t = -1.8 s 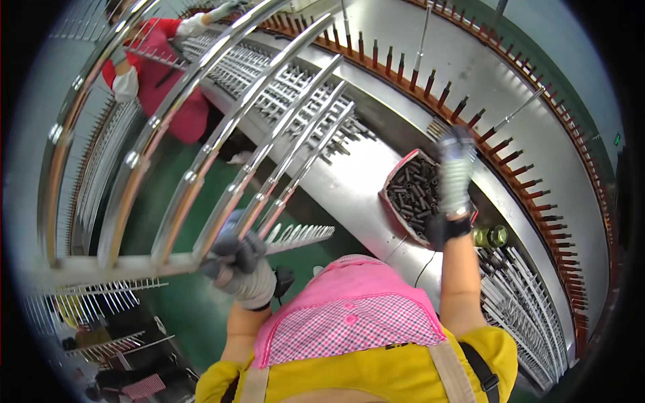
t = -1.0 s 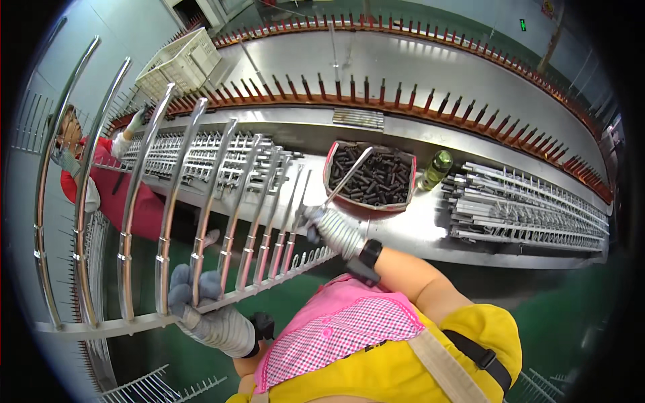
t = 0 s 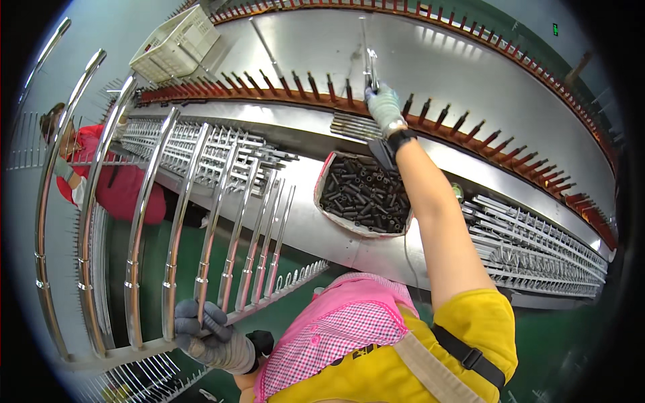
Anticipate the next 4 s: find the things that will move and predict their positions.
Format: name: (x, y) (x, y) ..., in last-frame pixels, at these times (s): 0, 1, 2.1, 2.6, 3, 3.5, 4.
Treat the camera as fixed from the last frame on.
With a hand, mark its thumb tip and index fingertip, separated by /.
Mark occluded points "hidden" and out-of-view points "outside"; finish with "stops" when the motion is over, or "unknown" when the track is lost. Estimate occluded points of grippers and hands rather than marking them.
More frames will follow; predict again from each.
long metal rack with loop prongs: (217, 324) (222, 349) (287, 350) (286, 349) (279, 372) (291, 341) (325, 351)
pair of chrome rods 2: (275, 242) (282, 298) (417, 85) (486, 120) (482, 94) hidden hidden
pair of chrome rods 3: hidden hidden (325, 274) (329, 284) (344, 311) (425, 262) (507, 178)
left hand: (179, 327)/(203, 332) (196, 359)/(219, 340) (255, 367)/(275, 348) (251, 367)/(272, 349) (270, 386)/(285, 360) (272, 348)/(294, 332) (314, 357)/(328, 342)
right hand: (372, 89)/(375, 83) (311, 268)/(303, 268) (408, 97)/(412, 98) (469, 114)/(468, 115) (429, 160)/(432, 153) (356, 268)/(339, 266) (463, 165)/(459, 167)

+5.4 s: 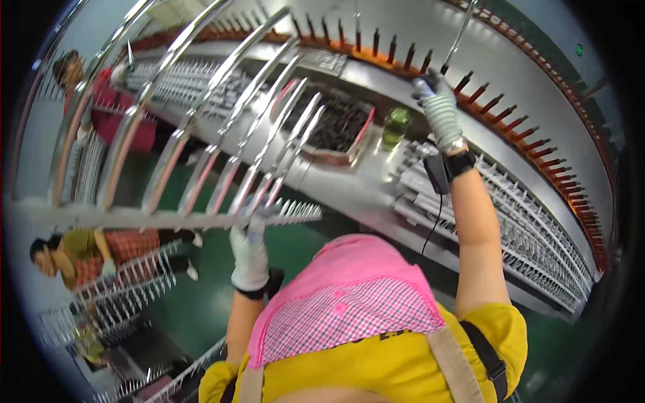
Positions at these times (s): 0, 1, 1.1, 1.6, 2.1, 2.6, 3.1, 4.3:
long metal rack with loop prongs: (247, 220) (221, 263) (235, 254) (243, 249) (248, 235) (239, 235) (219, 284) (192, 295)
pair of chrome rods 4: (292, 151) (309, 182) (327, 173) (473, 47) (435, 20) (532, 92) (482, 64) hidden
pair of chrome rods 5: hidden hidden hidden (278, 152) (282, 144) (269, 153) (259, 186) (357, 179)
left hand: (261, 219)/(264, 206) (199, 249)/(187, 201) (210, 243)/(196, 195) (163, 259)/(175, 227) (167, 236)/(177, 209) (161, 243)/(164, 215) (174, 290)/(163, 264) (214, 297)/(202, 273)
right hand: (412, 85)/(419, 77) (280, 217)/(275, 221) (291, 206)/(285, 210) (463, 55)/(464, 55) (433, 44)/(436, 46) (509, 83)/(507, 85) (472, 66)/(473, 68) (292, 262)/(278, 256)

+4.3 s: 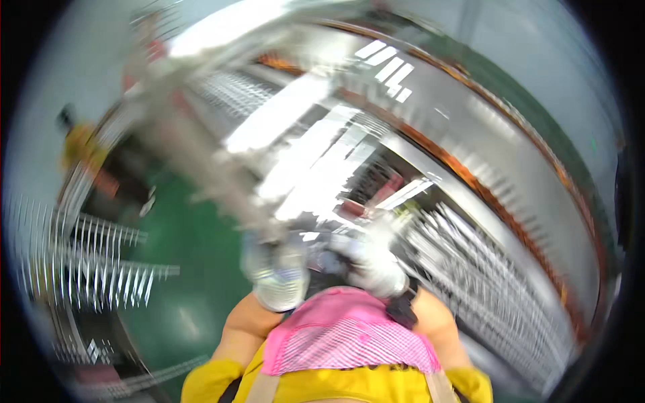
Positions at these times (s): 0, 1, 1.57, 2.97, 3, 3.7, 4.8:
long metal rack with loop prongs: (272, 232) (309, 184) (317, 190) (332, 225) (333, 226) (337, 231) (354, 226)
pair of chrome rods 5: (393, 199) (486, 133) (461, 147) hidden hidden hidden hidden
pair of chrome rods 6: hidden (324, 131) (336, 135) (416, 189) (426, 191) (526, 197) (532, 185)
pair of chrome rods 7: hidden (296, 89) (309, 91) (377, 143) (378, 143) (336, 128) (374, 150)
pair of chrome rods 8: hidden (269, 30) (289, 26) (324, 57) (327, 57) (306, 42) (361, 93)
left hand: (295, 234)/(287, 220) (272, 156)/(279, 156) (281, 155)/(294, 163) (328, 205)/(315, 177) (329, 205)/(316, 176) (307, 209)/(282, 186) (350, 204)/(324, 179)
right hand: (336, 245)/(323, 242) (468, 142)/(469, 142) (451, 148)/(452, 145) (374, 195)/(356, 196) (390, 193)/(371, 193) (505, 180)/(504, 179) (513, 192)/(512, 197)

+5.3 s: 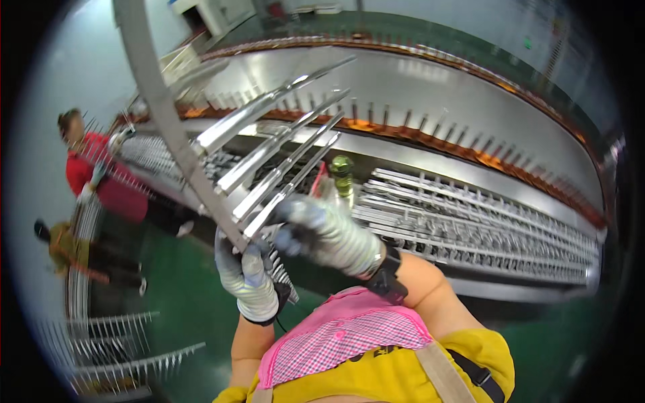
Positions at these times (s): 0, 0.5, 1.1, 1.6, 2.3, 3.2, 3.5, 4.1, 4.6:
long metal rack with loop prongs: (252, 254) (294, 256) (303, 269) (291, 271) (338, 283) (429, 340) (458, 315) (460, 281) (396, 377)
pair of chrome rods 7: (290, 179) (375, 172) (465, 108) (466, 138) (507, 118) hidden hidden hidden hidden
pair of chrome rods 8: (267, 126) (360, 139) (315, 126) (286, 129) (403, 161) (563, 269) (569, 232) (583, 188) (483, 99)
left hand: (251, 251)/(225, 226) (294, 250)/(271, 219) (295, 249)/(259, 234) (276, 254)/(248, 241) (345, 273)/(326, 256) (435, 329)/(425, 316) (461, 302)/(453, 293) (462, 274)/(458, 266) (388, 399)/(356, 388)
right hand: (293, 213)/(275, 203) (329, 194)/(307, 205) (453, 114)/(453, 115) (448, 138)/(447, 130) (492, 142)/(493, 140) (534, 293)/(521, 295) (542, 249)/(530, 259) (541, 191)/(531, 192) (470, 116)/(470, 116)

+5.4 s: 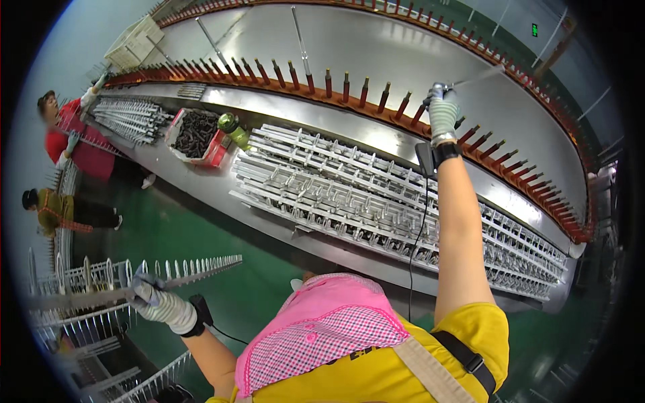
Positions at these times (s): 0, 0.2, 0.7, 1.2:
long metal rack with loop prongs: (161, 285) (158, 303) (103, 266) (107, 216)
pair of chrome rods 8: (469, 81) (417, 79) (355, 74) hidden
left hand: (135, 281)/(144, 283) (131, 300)/(144, 302) (84, 253)/(83, 240) (53, 174)/(57, 158)
right hand: (437, 84)/(437, 87) (408, 78)/(415, 79) (295, 166)/(303, 139) (207, 270)/(210, 243)

